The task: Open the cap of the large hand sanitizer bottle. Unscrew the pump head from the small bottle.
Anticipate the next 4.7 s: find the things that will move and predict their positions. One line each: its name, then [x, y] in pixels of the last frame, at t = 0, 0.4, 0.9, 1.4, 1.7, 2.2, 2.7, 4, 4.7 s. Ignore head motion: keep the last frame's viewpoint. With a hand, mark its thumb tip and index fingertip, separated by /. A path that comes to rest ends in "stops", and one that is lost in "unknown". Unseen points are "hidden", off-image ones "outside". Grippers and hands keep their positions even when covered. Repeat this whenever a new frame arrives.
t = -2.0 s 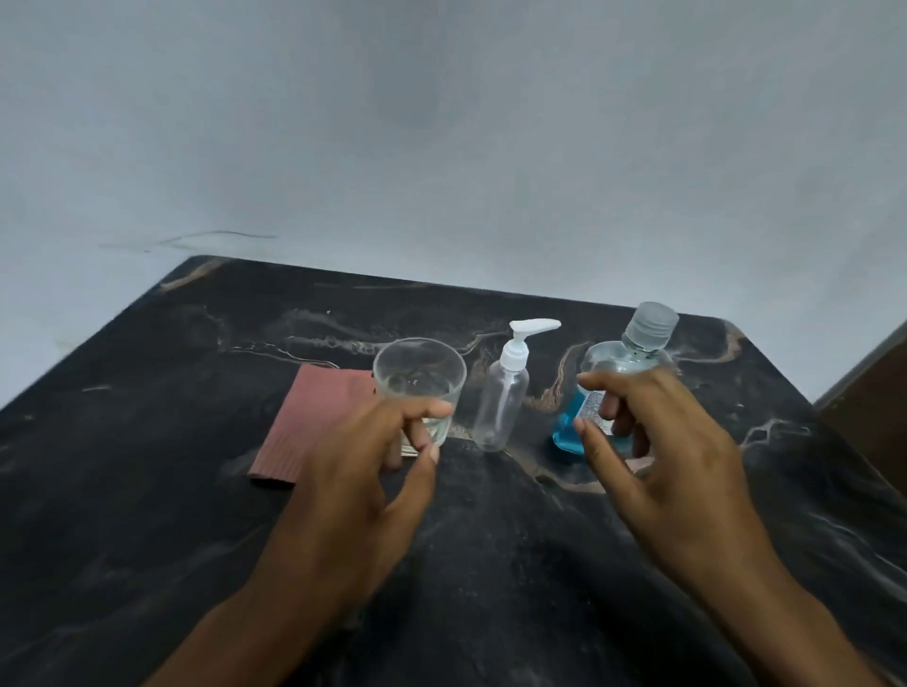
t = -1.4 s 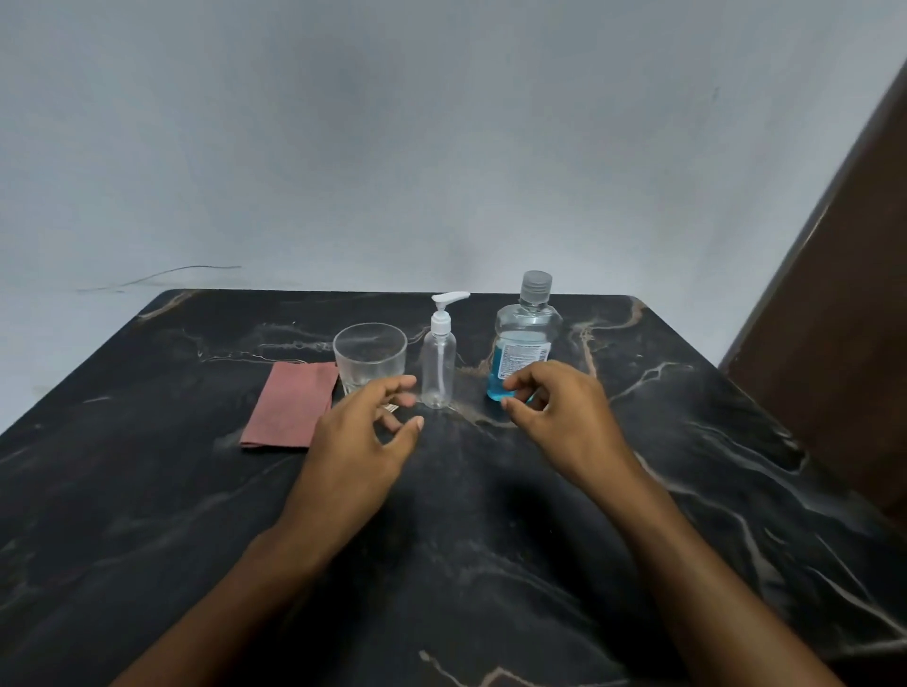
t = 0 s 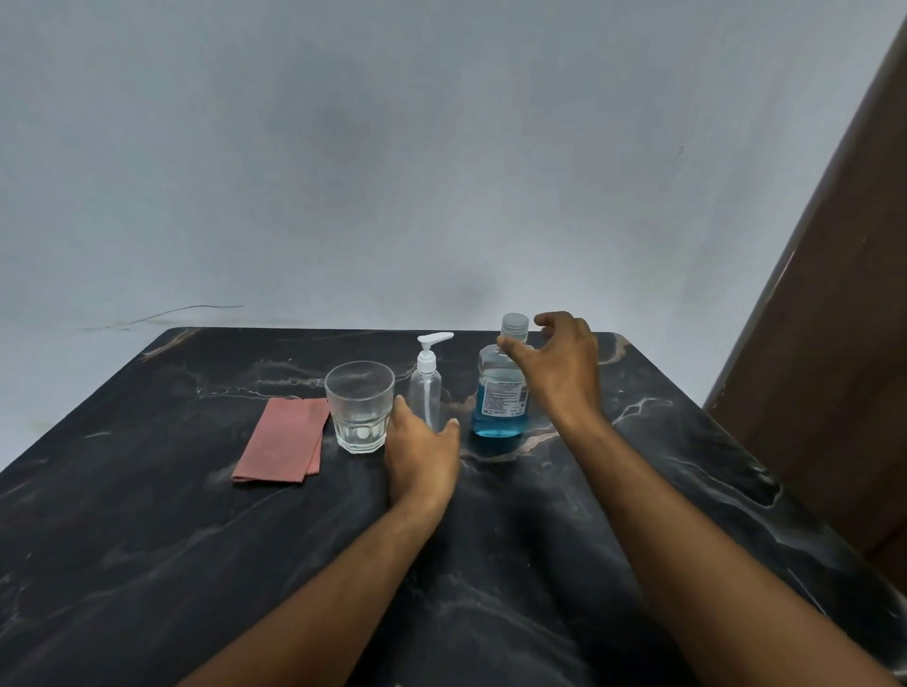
large clear sanitizer bottle with label: [502, 390] [502, 390] [496, 426] [491, 497] [494, 500] [505, 501] [505, 499] [496, 490] [490, 493]
translucent screw cap: [514, 326] [513, 328] [509, 352] [505, 415] [507, 416] [507, 409] [507, 407] [544, 492] hidden
small clear plastic bottle: [424, 398] [430, 405] [390, 469] [381, 510] stops
white pump head with tube: [428, 353] [435, 357] [394, 400] [382, 440] stops
left hand: [450, 416]/[397, 393] [446, 415]/[421, 403] [409, 494]/[383, 452] [405, 531]/[372, 494] [402, 557]/[346, 505] [522, 465]/[473, 415] [518, 463]/[485, 434] [505, 514]/[469, 448] [397, 513]/[351, 479]
right hand: [500, 336]/[537, 318] [495, 343]/[512, 337] [489, 373]/[510, 356] [478, 439]/[501, 419] [478, 449]/[511, 407] [468, 407]/[506, 382] [477, 423]/[487, 364] [536, 496]/[558, 469] [444, 454]/[438, 439]

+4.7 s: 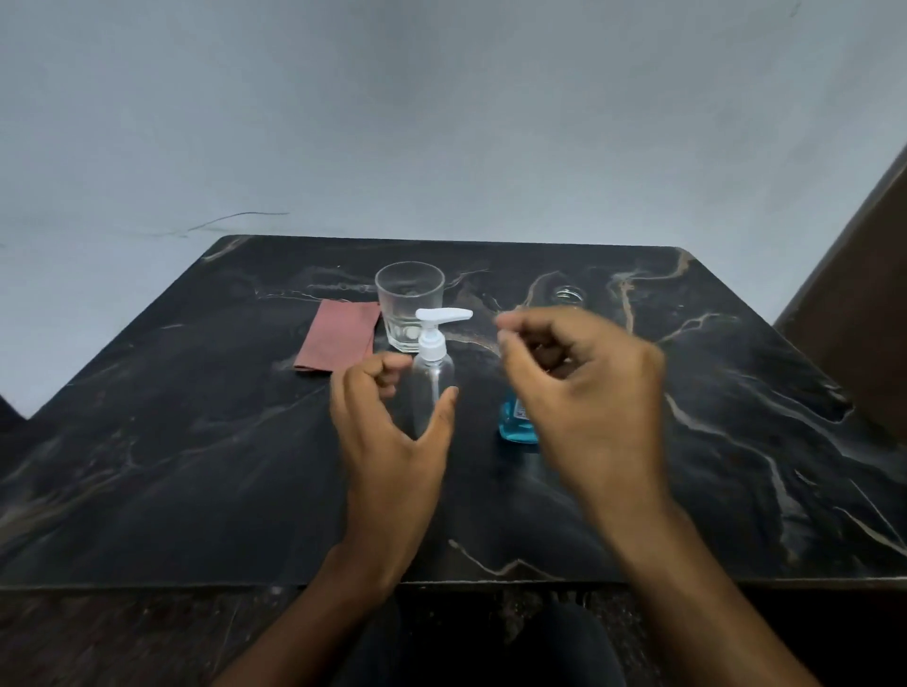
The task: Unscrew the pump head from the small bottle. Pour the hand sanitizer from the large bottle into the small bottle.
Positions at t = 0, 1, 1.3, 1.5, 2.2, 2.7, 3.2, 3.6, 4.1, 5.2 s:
large clear sanitizer bottle with label: [524, 404] [524, 404] [524, 404] [524, 404] [524, 404] [524, 404] [524, 404] [544, 377] [588, 343] [610, 346]
small clear plastic bottle: [432, 395] [422, 393] [426, 388] [414, 385] [330, 371] [353, 370] [408, 362] [447, 372] [476, 363] [489, 367]
white pump head with tube: [432, 331] [433, 328] [431, 303] [449, 229] [391, 347] [397, 402] [385, 399] stops
left hand: [453, 394]/[410, 359] [456, 390]/[451, 352] [466, 385]/[445, 348] [447, 385]/[408, 326] [345, 352]/[319, 309] [375, 358]/[336, 301] [424, 358]/[404, 308] [475, 381]/[445, 317] [506, 375]/[479, 316] [530, 387]/[500, 321]
right hand: [504, 332]/[499, 317] [424, 348]/[422, 319] [424, 323]/[433, 305] [442, 249]/[461, 228] [428, 359]/[407, 343] [415, 395]/[401, 389] [542, 291]/[562, 249] [536, 397]/[542, 352] [564, 359]/[587, 298] [599, 373]/[597, 308]

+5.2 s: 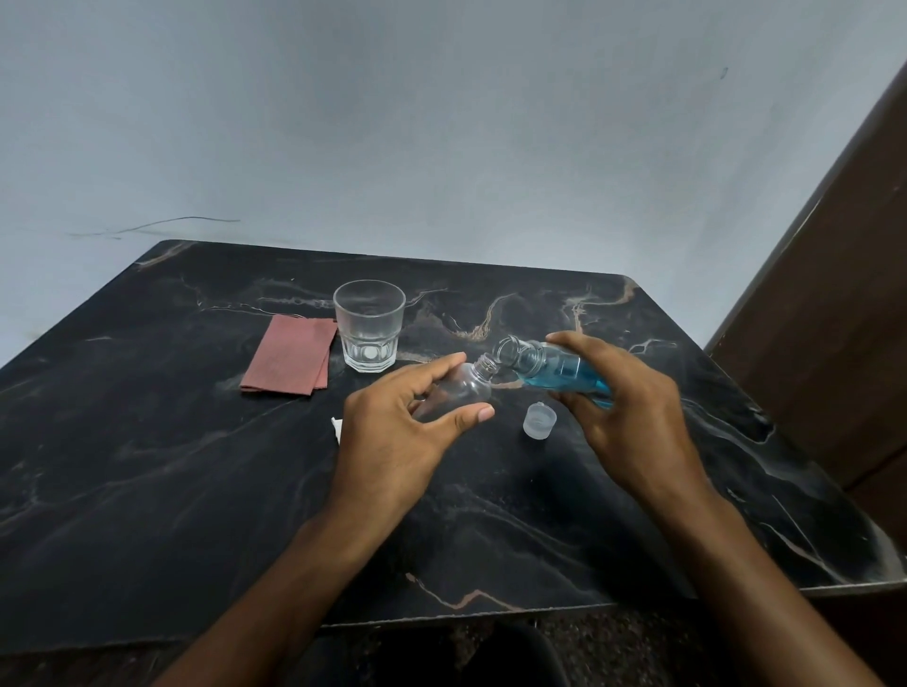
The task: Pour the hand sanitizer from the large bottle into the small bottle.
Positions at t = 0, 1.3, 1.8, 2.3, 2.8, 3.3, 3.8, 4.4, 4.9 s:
large clear sanitizer bottle with label: [567, 373] [579, 365] [582, 364] [584, 361] [581, 361] [585, 358] stops
right hand: [556, 399]/[556, 335] [572, 388]/[568, 330] [576, 387]/[567, 331] [581, 380]/[568, 327] stops

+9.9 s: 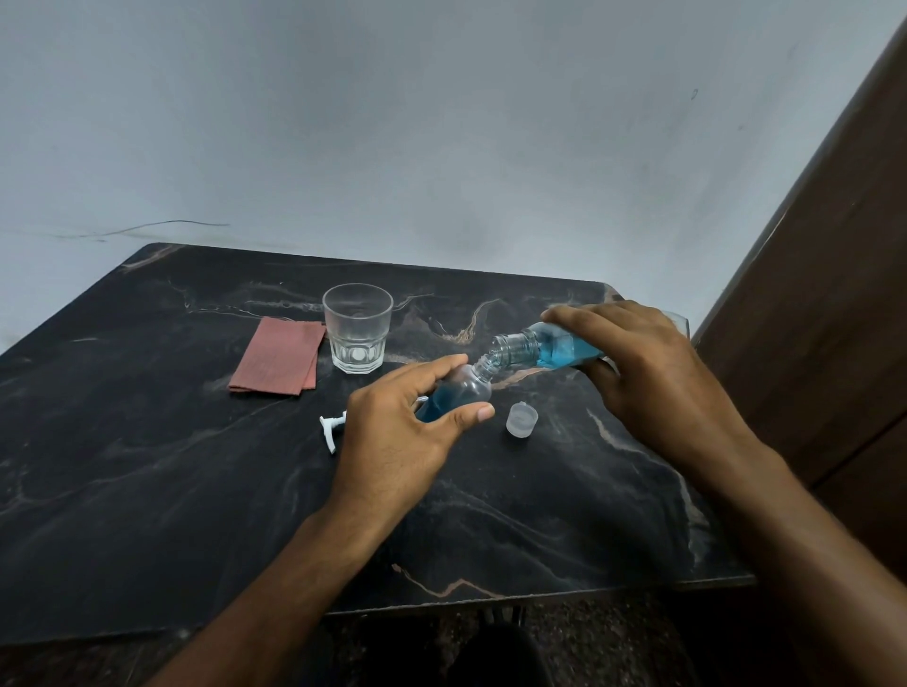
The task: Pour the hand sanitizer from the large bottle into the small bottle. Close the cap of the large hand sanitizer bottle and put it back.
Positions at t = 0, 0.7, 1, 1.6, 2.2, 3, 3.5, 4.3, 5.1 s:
large clear sanitizer bottle with label: [572, 344] [570, 343] [569, 342] [573, 342] [574, 346] [571, 353] [542, 397] [524, 413] [532, 413]
translucent screw cap: [522, 419] [522, 419] [522, 419] [522, 419] [522, 419] [522, 419] hidden hidden [572, 367]
small clear plastic bottle: [451, 394] [450, 395] [449, 395] [453, 393] [459, 395] [461, 396] [427, 413] stops
left hand: [493, 409]/[464, 349] [490, 409]/[460, 350] [490, 408]/[458, 348] [493, 407]/[463, 348] [492, 406]/[464, 349] [490, 402]/[465, 345] [440, 407]/[425, 350] [445, 436]/[413, 360] [552, 407]/[507, 330]
right hand: [574, 364]/[554, 313] [576, 362]/[551, 311] [575, 360]/[550, 310] [579, 360]/[555, 310] [572, 365]/[554, 314] [553, 375]/[557, 312] [534, 406]/[545, 353] [560, 437]/[551, 370] [560, 388]/[560, 358]

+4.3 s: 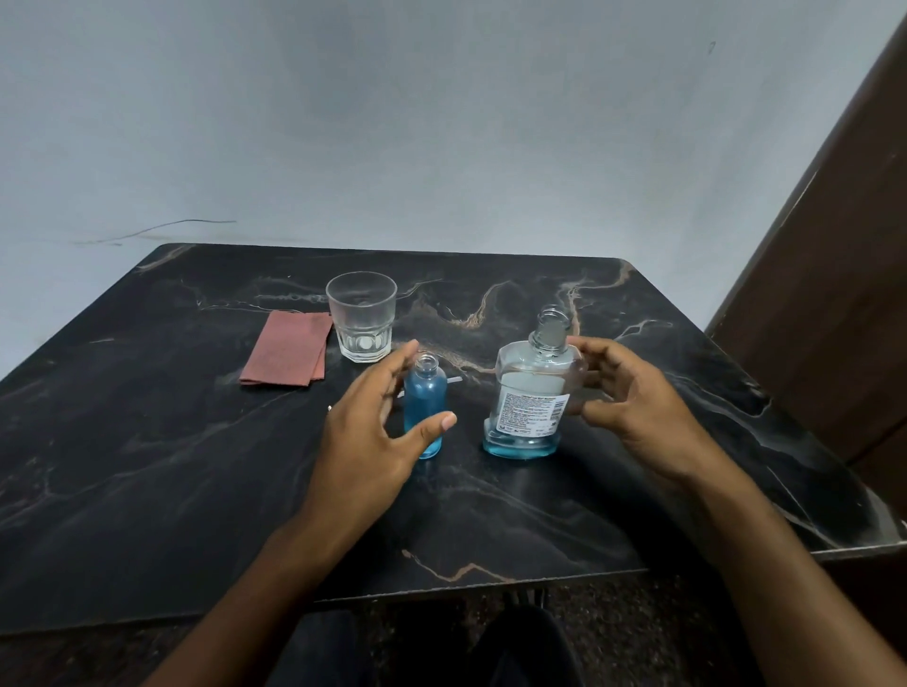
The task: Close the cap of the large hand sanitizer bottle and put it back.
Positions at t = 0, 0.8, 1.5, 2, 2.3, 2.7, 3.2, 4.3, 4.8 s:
large clear sanitizer bottle with label: [533, 395] [539, 394] [536, 399] [534, 400] [534, 400] [533, 399] [532, 399] [574, 383] [511, 313]
translucent screw cap: hidden [582, 345] [573, 302] [562, 317] [561, 315] [557, 316] [553, 324] [603, 310] [530, 245]
left hand: [450, 421]/[415, 345] [559, 387]/[510, 310] [566, 388]/[530, 337] [566, 388]/[528, 338] [565, 387]/[524, 334] [566, 388]/[532, 339] [554, 408]/[497, 320] [473, 432]/[483, 409] [430, 426]/[414, 400]
right hand: [572, 418]/[559, 350] [570, 367]/[569, 337] [563, 306]/[559, 283] [538, 331]/[548, 309] [525, 328]/[559, 306] [532, 325]/[550, 308] [535, 376]/[537, 343] [581, 377]/[574, 334] [512, 295]/[520, 272]

